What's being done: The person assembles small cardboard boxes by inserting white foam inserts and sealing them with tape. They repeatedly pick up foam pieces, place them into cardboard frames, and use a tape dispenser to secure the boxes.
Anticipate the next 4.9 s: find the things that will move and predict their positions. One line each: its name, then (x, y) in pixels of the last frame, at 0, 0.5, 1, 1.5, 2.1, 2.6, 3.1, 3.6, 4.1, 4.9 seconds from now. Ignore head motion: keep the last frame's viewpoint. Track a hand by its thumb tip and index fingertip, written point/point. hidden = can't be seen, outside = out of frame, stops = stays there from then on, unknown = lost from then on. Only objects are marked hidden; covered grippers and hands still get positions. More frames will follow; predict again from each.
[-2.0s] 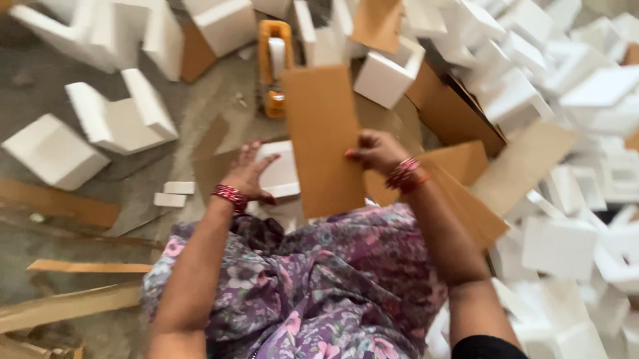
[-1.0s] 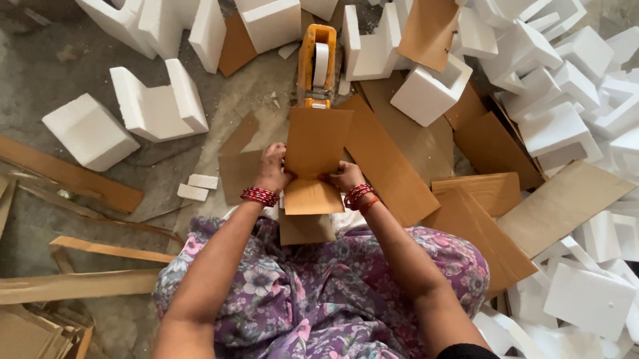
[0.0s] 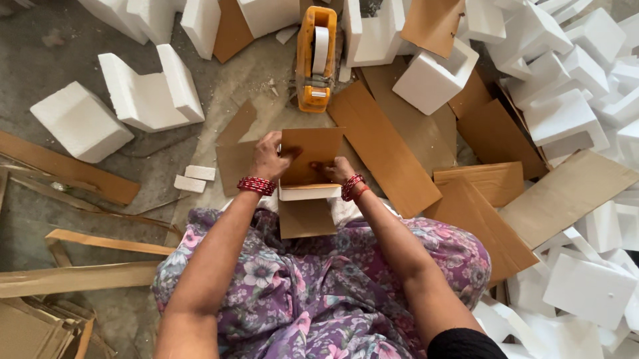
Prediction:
left hand: (301, 151)/(291, 139) (302, 145)/(294, 140) (303, 148)/(300, 141) (303, 143)/(295, 142) (305, 146)/(298, 142) (297, 154)/(302, 149) (295, 152)/(299, 150) (291, 154)/(298, 152) (293, 154)/(298, 152) (290, 147)/(300, 137)
right hand: (318, 166)/(313, 164) (310, 169)/(317, 163) (319, 166)/(325, 161) (326, 165)/(329, 162) (317, 164)/(324, 158) (316, 161)/(324, 161) (340, 157)/(348, 139) (338, 160)/(345, 159) (327, 154)/(330, 139) (322, 137)/(322, 119)

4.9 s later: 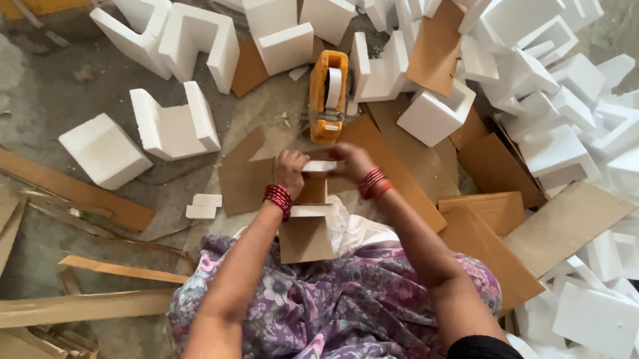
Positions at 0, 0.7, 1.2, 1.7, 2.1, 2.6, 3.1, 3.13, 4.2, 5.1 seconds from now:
U-shaped white foam insert: (310, 188) (312, 189) (313, 192) (313, 192) (311, 193) (315, 191) (316, 192) (317, 192) (329, 192) (331, 196)
left hand: (298, 166)/(308, 157) (300, 173)/(315, 159) (301, 175)/(315, 162) (296, 177)/(314, 163) (296, 177)/(313, 164) (302, 170)/(314, 162) (298, 172)/(313, 162) (298, 173)/(313, 162) (320, 170)/(325, 157) (317, 175)/(329, 160)
right hand: (328, 158)/(329, 141) (331, 179)/(331, 183) (326, 190)/(329, 186) (343, 160)/(346, 161) (324, 133)/(322, 138) (322, 167)/(319, 160) (328, 178)/(334, 156) (325, 178)/(333, 158) (333, 175)/(330, 178) (320, 195)/(316, 192)

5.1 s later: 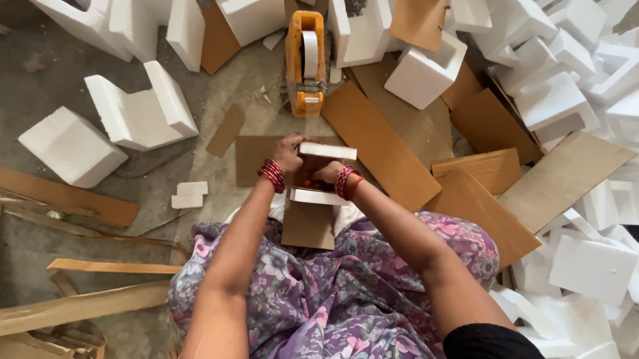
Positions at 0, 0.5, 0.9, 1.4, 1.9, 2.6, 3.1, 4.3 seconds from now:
U-shaped white foam insert: (321, 175) (320, 175) (317, 176) (315, 177) (317, 184) (315, 185) (312, 167) (300, 152)
orange-brown cardboard strip: (313, 175) (311, 175) (316, 176) (315, 178) (317, 184) (315, 187) (312, 167) (301, 153)
tan cardboard strip: (309, 222) (310, 224) (308, 224) (306, 225) (308, 231) (306, 233) (300, 213) (332, 165)
left hand: (303, 155)/(314, 138) (306, 159)/(309, 143) (302, 162)/(300, 146) (302, 159)/(301, 150) (307, 169)/(302, 152) (305, 169)/(298, 152) (282, 171)/(275, 181) (281, 161)/(278, 124)
right hand: (311, 176)/(307, 172) (316, 176)/(316, 171) (303, 109)/(303, 116) (297, 141)/(310, 143) (314, 153)/(325, 148) (306, 179)/(299, 159) (309, 159)/(302, 142) (317, 157)/(321, 158)

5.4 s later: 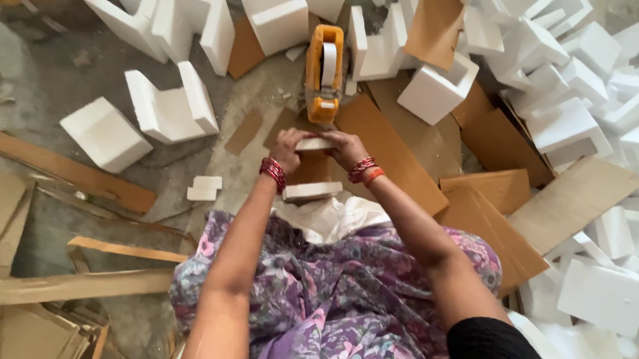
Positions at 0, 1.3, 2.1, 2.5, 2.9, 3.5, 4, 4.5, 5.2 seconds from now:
U-shaped white foam insert: (313, 168) (316, 170) (316, 171) (316, 173) (313, 174) (312, 169) (330, 173) (331, 169) (336, 173)
orange-brown cardboard strip: (313, 168) (317, 171) (316, 171) (316, 174) (315, 174) (311, 170) (329, 173) stops
left hand: (291, 152)/(312, 136) (298, 153)/(318, 140) (297, 157)/(315, 141) (297, 156)/(320, 143) (294, 157)/(316, 143) (289, 151)/(301, 135) (317, 157)/(314, 138) (315, 150)/(317, 133) (314, 158)/(330, 141)
right hand: (327, 147)/(324, 130) (330, 164)/(338, 160) (328, 111)/(327, 116) (324, 148)/(323, 145) (332, 139)/(331, 139) (329, 155)/(338, 130) (332, 99)/(334, 106) (333, 158)/(332, 161) (326, 170)/(327, 168)

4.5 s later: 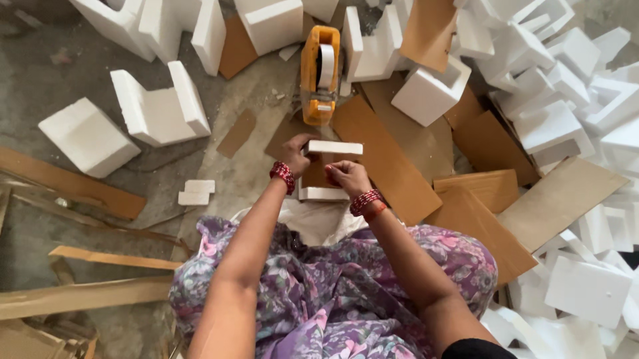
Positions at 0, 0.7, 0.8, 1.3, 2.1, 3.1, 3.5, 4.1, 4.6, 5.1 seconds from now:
U-shaped white foam insert: (329, 172) (333, 176) (334, 176) (334, 178) (331, 175) (344, 163) (324, 176) (325, 168) stops
orange-brown cardboard strip: (319, 173) (322, 176) (323, 176) (329, 179) (327, 176) (346, 166) (324, 181) (324, 173) stops
left hand: (312, 154)/(314, 136) (312, 162)/(326, 144) (316, 164)/(328, 146) (319, 165)/(317, 153) (316, 161)/(307, 150) (324, 162)/(317, 152) (309, 166)/(309, 148) (314, 157)/(313, 142) (313, 160)/(315, 145) (312, 162)/(315, 146)
right hand: (329, 161)/(328, 164) (322, 173)/(322, 171) (323, 171)/(324, 167) (333, 155)/(336, 156) (330, 144)/(331, 143) (361, 159)/(370, 145) (345, 124)/(345, 120) (332, 156)/(330, 158) (321, 180)/(321, 172) (312, 190)/(307, 181)

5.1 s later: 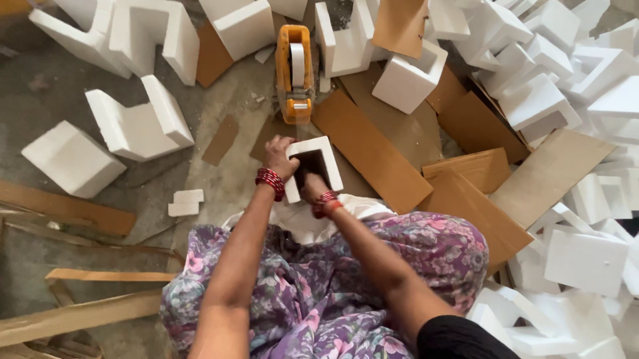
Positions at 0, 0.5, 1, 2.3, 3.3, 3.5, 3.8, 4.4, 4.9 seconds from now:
U-shaped white foam insert: (312, 167) (313, 180) (311, 193) (280, 199) (248, 229) (254, 228) (307, 260) hidden hidden
orange-brown cardboard strip: (310, 168) (314, 184) (314, 197) (281, 203) (243, 235) (250, 233) (305, 261) hidden hidden
tan cardboard strip: hidden hidden (304, 163) (271, 170) (261, 199) (271, 195) (326, 220) hidden hidden
left hand: (294, 160)/(295, 143) (297, 172)/(292, 155) (299, 189)/(297, 172) (263, 199)/(257, 191) (216, 236)/(204, 232) (224, 236)/(212, 229) (242, 221)/(239, 215) (270, 206)/(259, 198) (252, 216)/(240, 215)
right hand: (299, 187)/(293, 179) (299, 115)/(296, 121) (294, 163)/(296, 160) (296, 199)/(285, 195) (290, 242)/(285, 235) (326, 245)/(335, 221) (332, 260)/(339, 225) (594, 266)/outside (527, 207)/(539, 212)

